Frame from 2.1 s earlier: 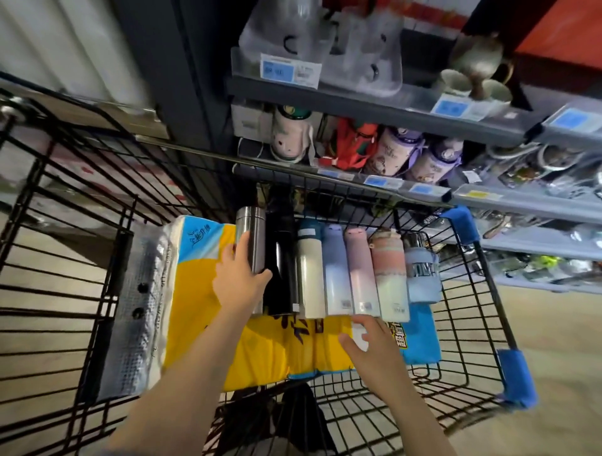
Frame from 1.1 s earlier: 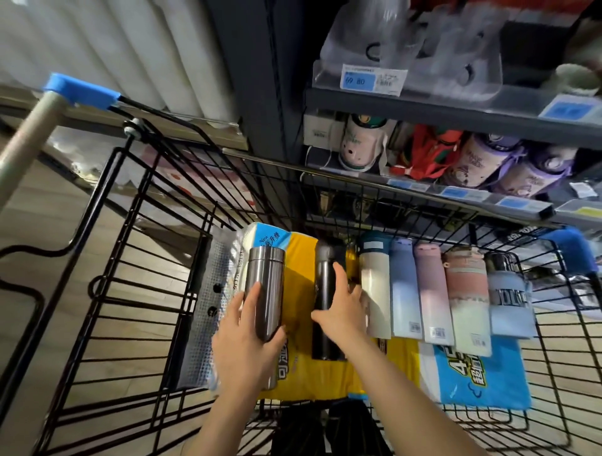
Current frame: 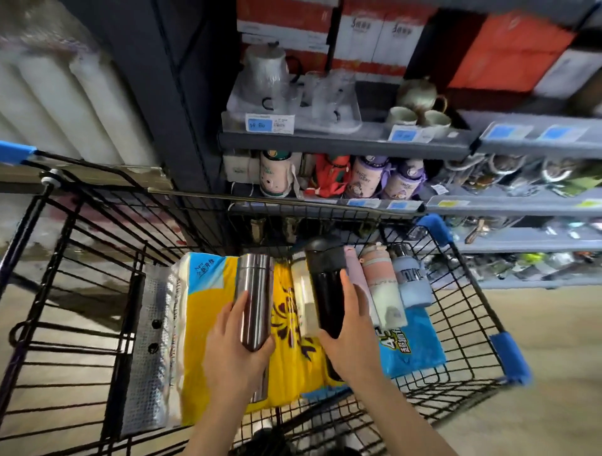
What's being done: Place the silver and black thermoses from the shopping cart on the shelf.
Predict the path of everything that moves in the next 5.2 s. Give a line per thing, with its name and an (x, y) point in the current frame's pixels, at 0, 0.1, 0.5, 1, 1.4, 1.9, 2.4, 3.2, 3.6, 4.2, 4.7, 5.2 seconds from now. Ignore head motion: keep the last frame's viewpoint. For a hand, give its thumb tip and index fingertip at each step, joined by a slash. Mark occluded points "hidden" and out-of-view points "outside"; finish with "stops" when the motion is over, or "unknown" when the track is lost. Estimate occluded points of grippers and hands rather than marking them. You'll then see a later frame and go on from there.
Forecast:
silver steel thermos: (252, 324) (286, 311) outside outside outside outside outside (573, 82) (569, 81) (566, 82) (564, 79) (560, 78)
black thermos: (330, 306) (363, 297) outside outside outside outside outside outside outside (596, 84) stops
left hand: (274, 339)/(242, 289) (305, 333)/(275, 279) (583, 329)/(558, 269) outside outside outside outside (560, 94)/(566, 76) (565, 96)/(564, 68) (560, 101)/(564, 71) (548, 103)/(562, 69) (545, 105)/(555, 70)
right hand: (316, 325)/(345, 270) (344, 315)/(381, 260) (599, 323)/outside outside outside outside outside outside (582, 102)/outside (558, 106)/outside stops

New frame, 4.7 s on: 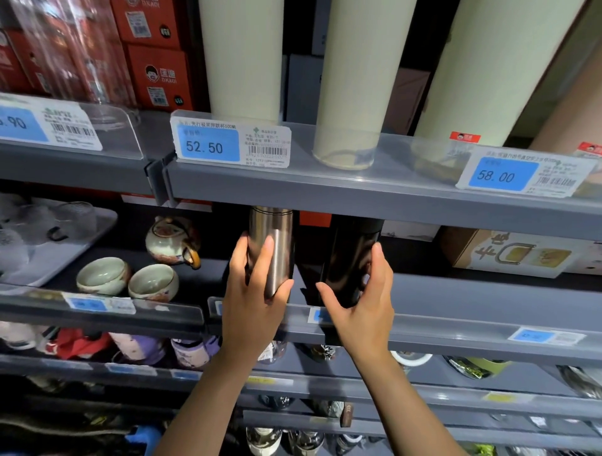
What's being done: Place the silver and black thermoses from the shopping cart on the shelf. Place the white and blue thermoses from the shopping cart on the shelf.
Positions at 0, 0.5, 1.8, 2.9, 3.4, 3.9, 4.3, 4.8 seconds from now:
left hand: (290, 277)/(267, 237) (283, 280)/(258, 238) (282, 280)/(265, 246) (280, 295)/(262, 260) (329, 353)/(327, 335) outside outside unknown
right hand: (321, 282)/(377, 241) (322, 282)/(379, 240) (318, 288)/(372, 242) (332, 301)/(371, 261) (441, 384)/(438, 373) outside outside outside

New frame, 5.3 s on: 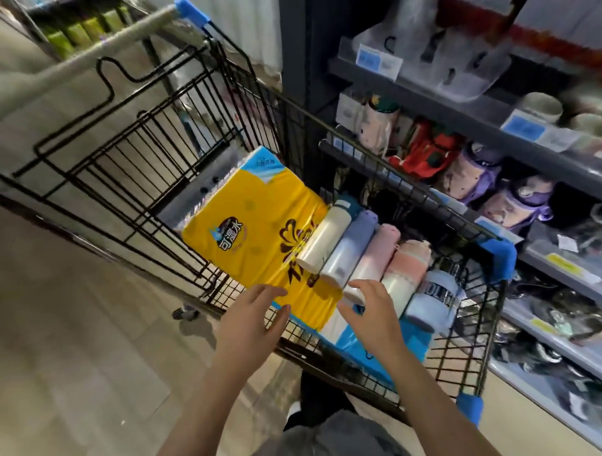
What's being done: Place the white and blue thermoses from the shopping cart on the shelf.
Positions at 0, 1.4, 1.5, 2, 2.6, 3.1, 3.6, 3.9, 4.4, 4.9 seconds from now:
white thermos with teal lid: (327, 234) (332, 222) (332, 222) (300, 214) (273, 204) (273, 204) (273, 204) (270, 202) (294, 201) (517, 289)
blue gradient thermos: (349, 248) (351, 245) (352, 244) (350, 246) (349, 245) (326, 254) (321, 259) (318, 263) (345, 253) outside
left hand: (289, 305)/(287, 295) (333, 243)/(337, 221) (334, 237)/(337, 227) (299, 242)/(312, 212) (277, 238)/(283, 200) (275, 237)/(283, 201) (276, 238)/(282, 202) (277, 229)/(281, 200) (297, 235)/(296, 191) (492, 325)/(500, 265)
right hand: (338, 300)/(345, 283) (339, 247)/(359, 230) (339, 248)/(359, 230) (336, 249)/(358, 228) (330, 242)/(358, 224) (313, 253)/(343, 230) (305, 257)/(329, 227) (299, 262)/(327, 231) (327, 255)/(365, 221) (533, 375)/outside

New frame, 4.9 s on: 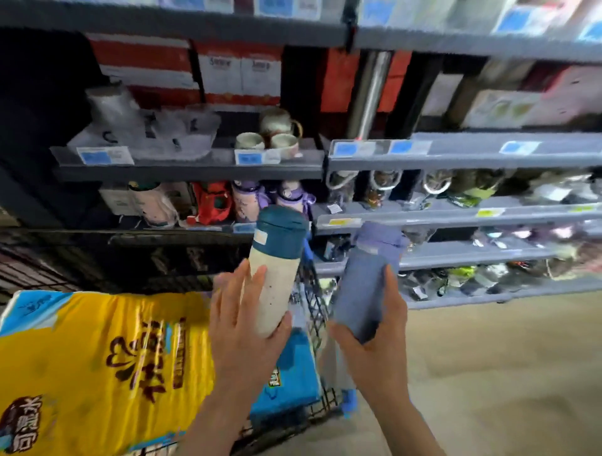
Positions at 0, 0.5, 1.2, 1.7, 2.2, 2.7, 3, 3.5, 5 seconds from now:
white thermos with teal lid: (273, 277) (539, 256) (522, 129) (509, 107) (515, 95) (495, 98) (487, 96) (467, 100) (453, 105)
blue gradient thermos: (363, 301) outside outside (592, 116) (587, 103) (556, 99) (532, 100) (509, 102) (498, 107)
left hand: (285, 310)/(258, 268) (508, 289)/(516, 238) (499, 164)/(511, 122) (489, 133)/(510, 103) (498, 111)/(523, 91) (482, 112)/(501, 88) (481, 110)/(491, 87) (469, 112)/(464, 93) (453, 126)/(453, 101)
right hand: (330, 319)/(386, 271) (572, 303)/outside (554, 164)/outside (550, 131)/outside (559, 105)/outside (535, 95)/(589, 86) (507, 102)/(558, 84) (480, 121)/(520, 83) (472, 119)/(510, 95)

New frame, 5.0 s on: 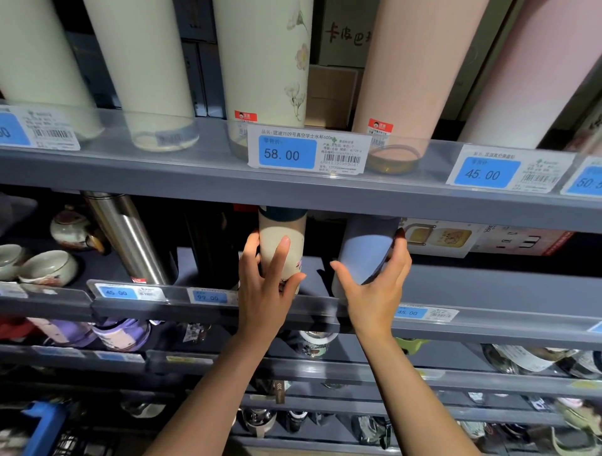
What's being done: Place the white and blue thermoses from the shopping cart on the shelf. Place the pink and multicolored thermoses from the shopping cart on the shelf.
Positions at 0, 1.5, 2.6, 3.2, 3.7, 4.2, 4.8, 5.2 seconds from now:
left hand: (302, 271)/(286, 239) outside/(65, 449) outside outside outside outside outside outside
right hand: (335, 262)/(395, 234) (135, 410)/(132, 386) outside outside outside outside outside outside

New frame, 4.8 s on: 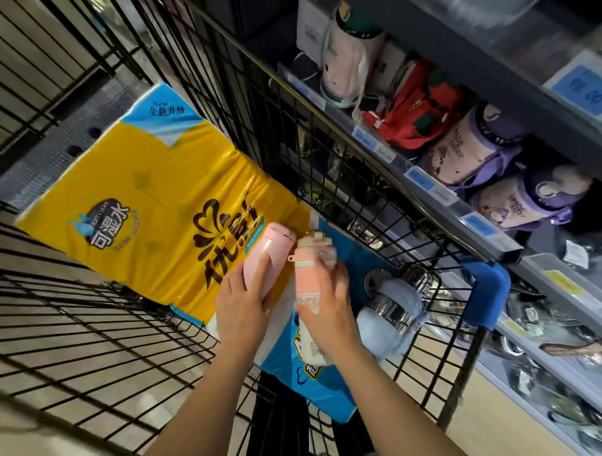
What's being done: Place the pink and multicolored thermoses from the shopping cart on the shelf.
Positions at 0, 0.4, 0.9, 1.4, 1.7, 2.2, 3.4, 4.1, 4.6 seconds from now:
pink gradient thermos: (263, 268) (263, 267) (281, 269) (523, 408) outside hidden hidden hidden hidden
peach and cream multicolored thermos: (315, 296) (316, 293) (368, 306) outside outside hidden hidden hidden hidden
left hand: (271, 306)/(261, 257) (271, 303)/(259, 254) (291, 295)/(276, 249) (534, 455)/(520, 384) outside unknown
right hand: (296, 306)/(314, 254) (296, 313)/(323, 257) (335, 330)/(407, 269) outside outside unknown

